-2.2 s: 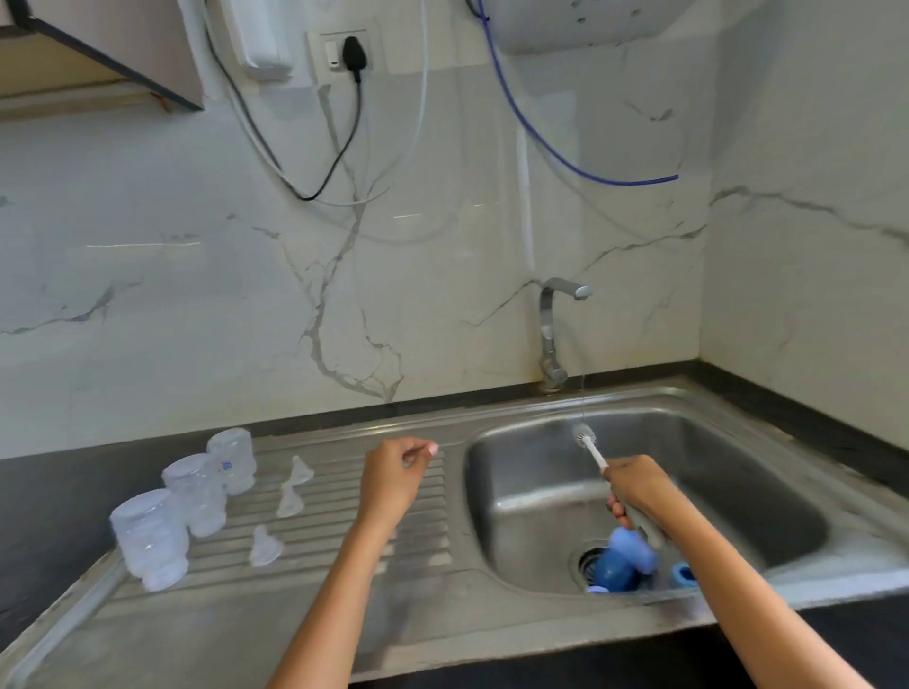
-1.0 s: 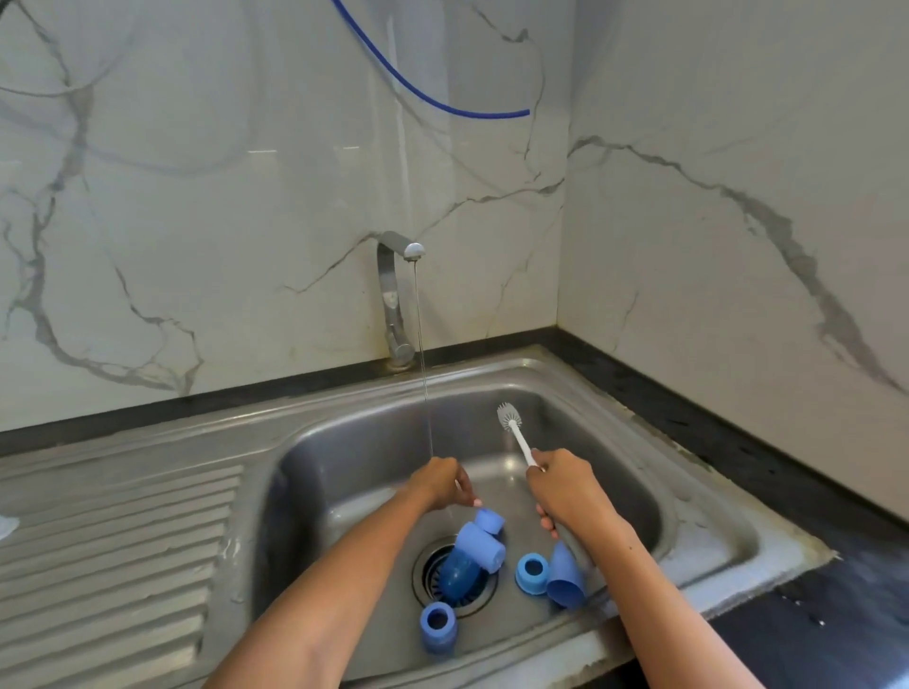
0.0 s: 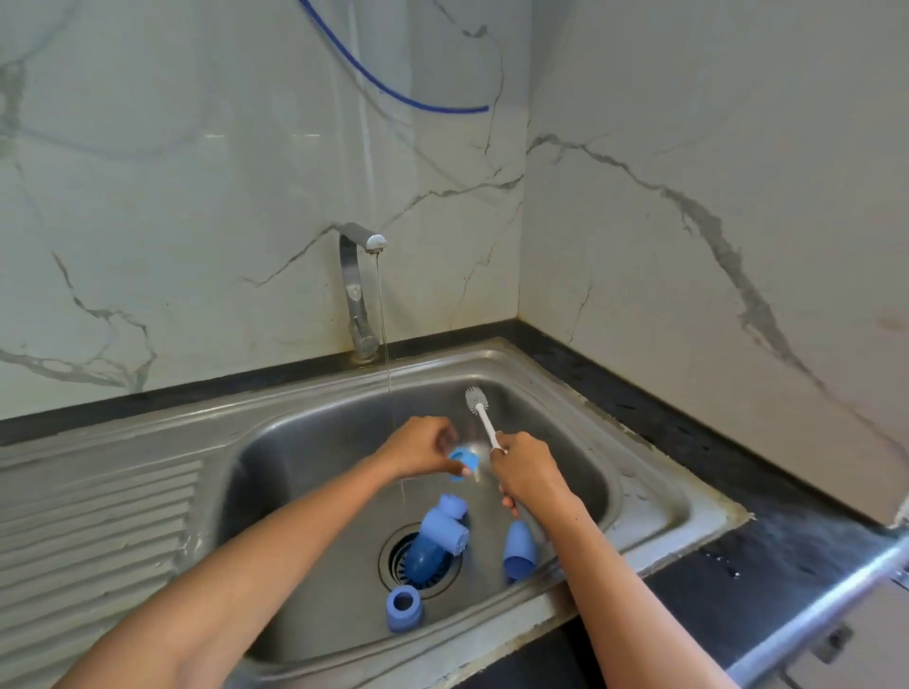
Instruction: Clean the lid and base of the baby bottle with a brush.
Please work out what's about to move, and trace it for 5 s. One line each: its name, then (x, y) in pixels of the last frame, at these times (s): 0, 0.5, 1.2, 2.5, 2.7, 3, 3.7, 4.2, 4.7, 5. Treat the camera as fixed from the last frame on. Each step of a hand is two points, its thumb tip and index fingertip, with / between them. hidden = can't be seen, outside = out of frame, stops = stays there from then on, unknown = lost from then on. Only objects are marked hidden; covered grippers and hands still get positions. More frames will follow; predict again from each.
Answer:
white and grey bottle brush: (501, 456) (484, 453) (460, 461) (477, 446) (479, 443) (468, 448) (468, 449) (480, 442) (477, 450) (496, 426)
sky-blue bottle collar ring: (463, 462) (332, 436) (371, 402) (406, 386) (411, 371) (399, 388) (393, 397) (371, 401) (388, 401) (377, 395)
left hand: (470, 473)/(457, 443) (330, 414)/(340, 425) (362, 391)/(377, 398) (403, 368)/(416, 382) (408, 357)/(421, 366) (395, 368)/(407, 387) (373, 377)/(395, 399) (363, 380)/(376, 404) (378, 382)/(407, 398) (372, 380)/(382, 394)
right hand: (504, 450)/(493, 445) (477, 440)/(466, 429) (444, 448)/(426, 431) (465, 447)/(447, 418) (462, 420)/(446, 416) (461, 450)/(441, 421) (467, 448)/(449, 427) (487, 452)/(465, 425) (479, 451)/(459, 431) (497, 429)/(481, 405)

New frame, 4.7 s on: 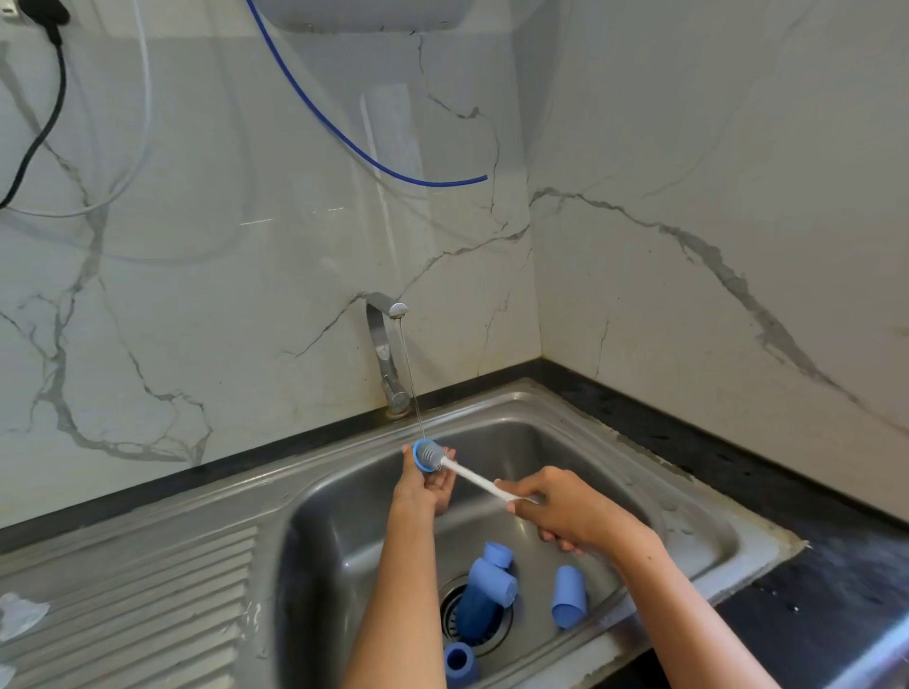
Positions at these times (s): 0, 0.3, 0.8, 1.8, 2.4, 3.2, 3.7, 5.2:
white and grey bottle brush: (511, 497) (527, 472) (512, 478) (494, 492) (491, 480) (487, 505) (493, 485) (482, 480)
sky-blue bottle collar ring: (423, 455) (412, 450) (436, 441) (428, 451) (445, 444) (403, 454) (432, 448) (447, 438)
left hand: (411, 438)/(441, 450) (406, 436)/(417, 448) (432, 441)/(436, 435) (424, 445)/(421, 441) (441, 438)/(436, 432) (400, 453)/(397, 459) (435, 444)/(432, 436) (422, 432)/(445, 427)
right hand: (513, 499)/(492, 480) (528, 475)/(510, 452) (512, 478)/(497, 455) (494, 493)/(479, 467) (493, 479)/(484, 452) (487, 503)/(474, 478) (491, 484)/(481, 457) (485, 479)/(472, 452)

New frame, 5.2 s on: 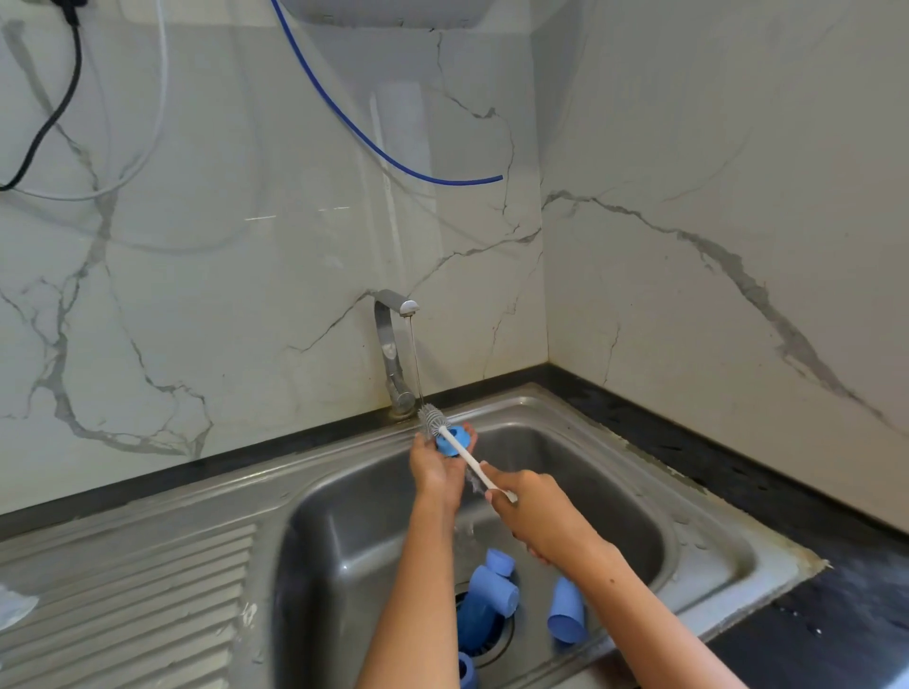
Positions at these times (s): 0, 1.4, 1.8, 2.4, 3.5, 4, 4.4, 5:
white and grey bottle brush: (490, 484) (504, 475) (494, 498) (505, 482) (475, 538) (412, 581) (408, 577) (331, 579)
sky-blue bottle collar ring: (453, 440) (441, 438) (415, 449) (447, 444) (394, 520) (332, 554) (355, 559) (260, 540)
left hand: (428, 433)/(451, 429) (437, 421)/(434, 420) (413, 442)/(423, 440) (439, 435)/(449, 429) (419, 513)/(397, 538) (361, 560)/(333, 544) (376, 564)/(337, 517) (283, 537)/(249, 528)
right hand: (494, 484)/(480, 456) (504, 470)/(489, 442) (495, 492)/(476, 469) (508, 482)/(495, 455) (485, 537)/(462, 518) (413, 596)/(400, 579) (416, 580)/(403, 555) (330, 566)/(327, 554)

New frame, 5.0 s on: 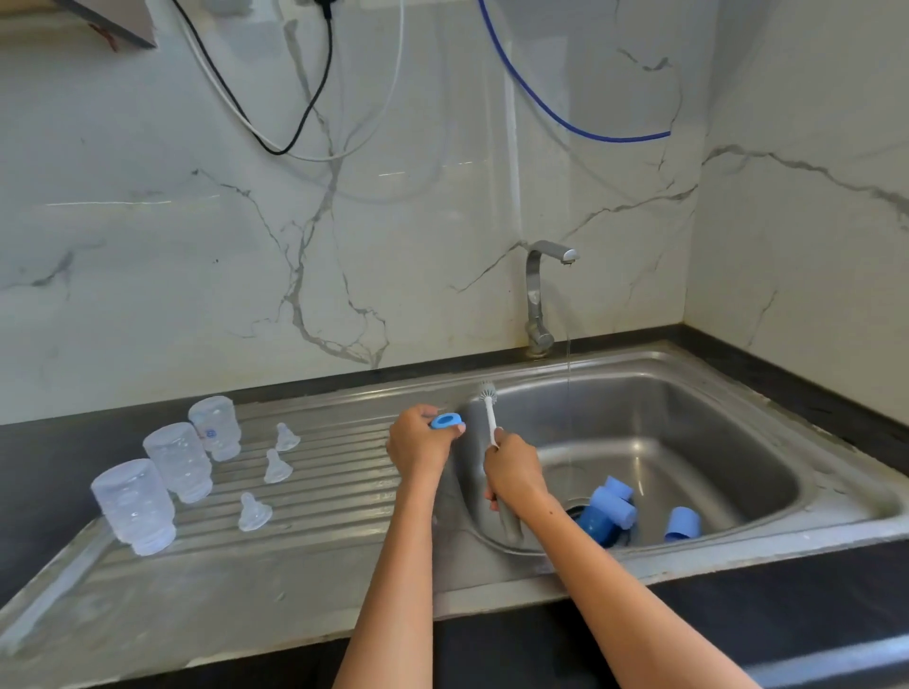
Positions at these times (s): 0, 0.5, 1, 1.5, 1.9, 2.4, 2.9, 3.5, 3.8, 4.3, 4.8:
white and grey bottle brush: (497, 457) (484, 461) (482, 455) (494, 460) (648, 442) (670, 449) (666, 448) (650, 439) (631, 438) (644, 430) (645, 425)
sky-blue bottle collar ring: (446, 422) (342, 431) stops
periwinkle bottle collar ring: (616, 487) (616, 487) (616, 487) (616, 487) (616, 487) (616, 487) (614, 485) (572, 411) (554, 397) (557, 384) (570, 387)
left hand: (465, 422)/(437, 412) (359, 433)/(345, 432) (352, 433)/(338, 429) (362, 406)/(349, 399) (520, 421)/(514, 413) (618, 469)/(600, 464) (631, 486)/(609, 467) (577, 399)/(571, 402) (553, 385)/(560, 390) (561, 366)/(569, 384) (576, 370)/(576, 388)
right hand: (499, 446)/(492, 441) (483, 450)/(475, 443) (481, 443)/(472, 433) (492, 444)/(485, 434) (643, 432)/(630, 430) (676, 445)/(663, 435) (673, 447)/(659, 436) (640, 421)/(628, 409) (620, 420)/(603, 404) (637, 429)/(616, 408) (641, 424)/(621, 405)

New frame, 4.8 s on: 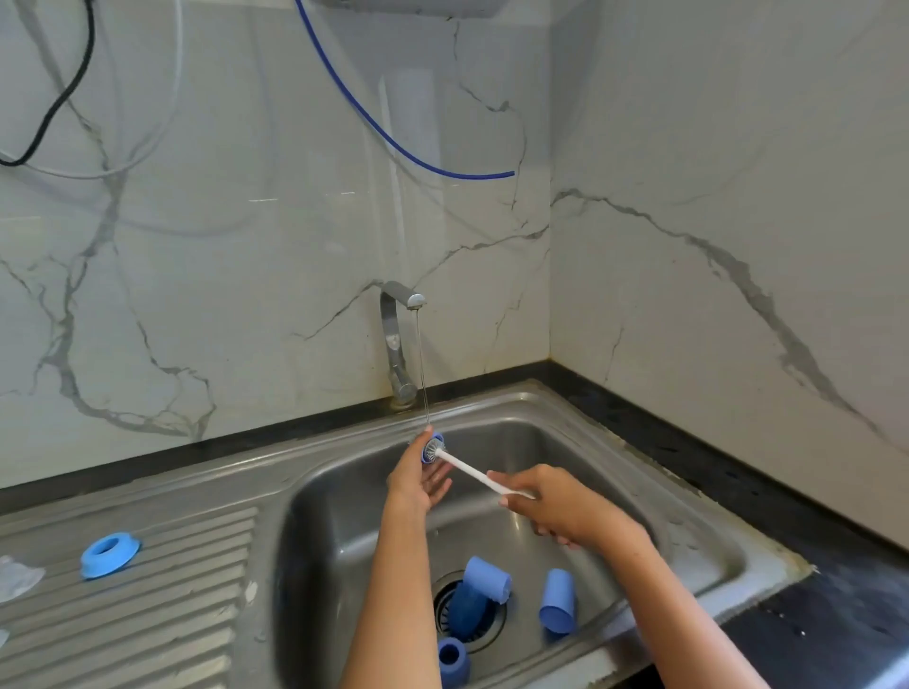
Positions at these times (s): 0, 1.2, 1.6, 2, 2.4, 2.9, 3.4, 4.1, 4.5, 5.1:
white and grey bottle brush: (507, 493) (502, 494) (512, 497) (499, 492) (520, 479) (507, 477) (505, 468) (509, 479) (491, 481) (495, 472)
periwinkle bottle collar ring: (433, 448) (415, 446) (437, 448) (428, 441) (394, 447) (413, 433) (424, 427) (423, 433) (425, 432) (437, 429)
left hand: (437, 428)/(441, 446) (405, 428)/(422, 439) (433, 429)/(451, 443) (433, 428)/(439, 441) (392, 434)/(401, 440) (419, 425)/(416, 429) (428, 423)/(426, 424) (418, 431)/(424, 426) (418, 432)/(419, 433) (432, 425)/(439, 427)
right hand: (503, 494)/(482, 470) (504, 493)/(480, 485) (502, 485)/(485, 473) (492, 492)/(477, 473) (517, 477)/(499, 459) (505, 473)/(489, 451) (504, 467)/(490, 444) (509, 477)/(492, 453) (491, 479)/(477, 448) (491, 470)/(480, 440)

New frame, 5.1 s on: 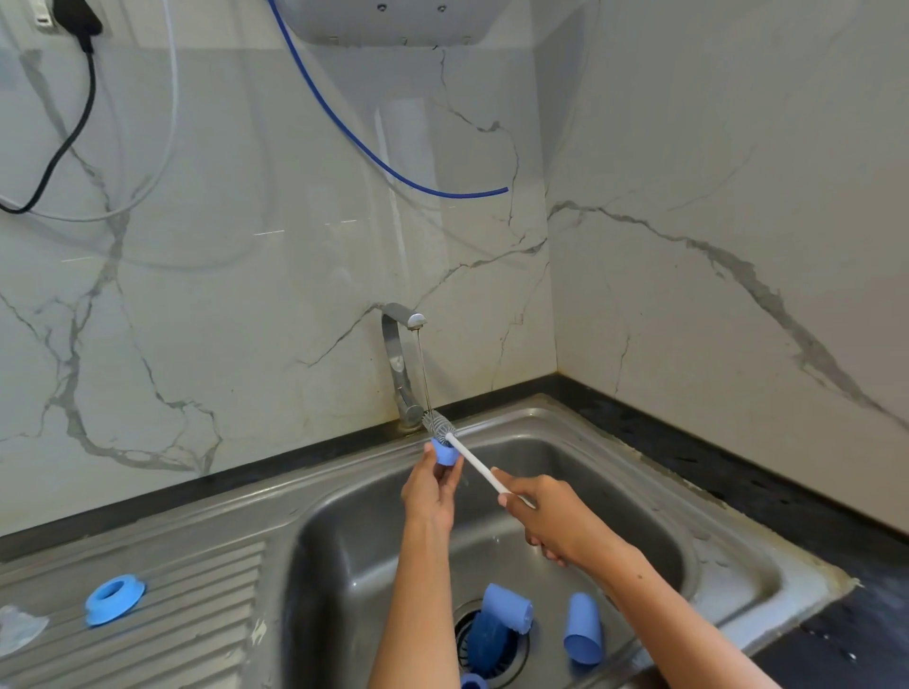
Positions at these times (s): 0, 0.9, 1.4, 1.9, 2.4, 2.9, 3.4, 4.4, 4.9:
white and grey bottle brush: (507, 493) (511, 496) (515, 508) (503, 498) (485, 502) (498, 501) (498, 491) (516, 528) (500, 506)
periwinkle bottle collar ring: (445, 450) (429, 452) (418, 459) (434, 458) (426, 468) (420, 463) (434, 456) (418, 478) (456, 470)
left hand: (439, 447)/(447, 448) (442, 448)/(441, 453) (433, 456)/(426, 456) (425, 441)/(442, 440) (416, 457)/(431, 456) (411, 453)/(428, 449) (438, 434)/(452, 435) (404, 457)/(420, 468) (446, 459)/(463, 459)
right hand: (503, 491)/(490, 460) (510, 494)/(495, 464) (513, 505)/(495, 476) (504, 498)/(484, 467) (489, 502)/(471, 473) (499, 497)/(483, 472) (500, 492)/(482, 466) (514, 522)/(490, 495) (502, 502)/(489, 473)

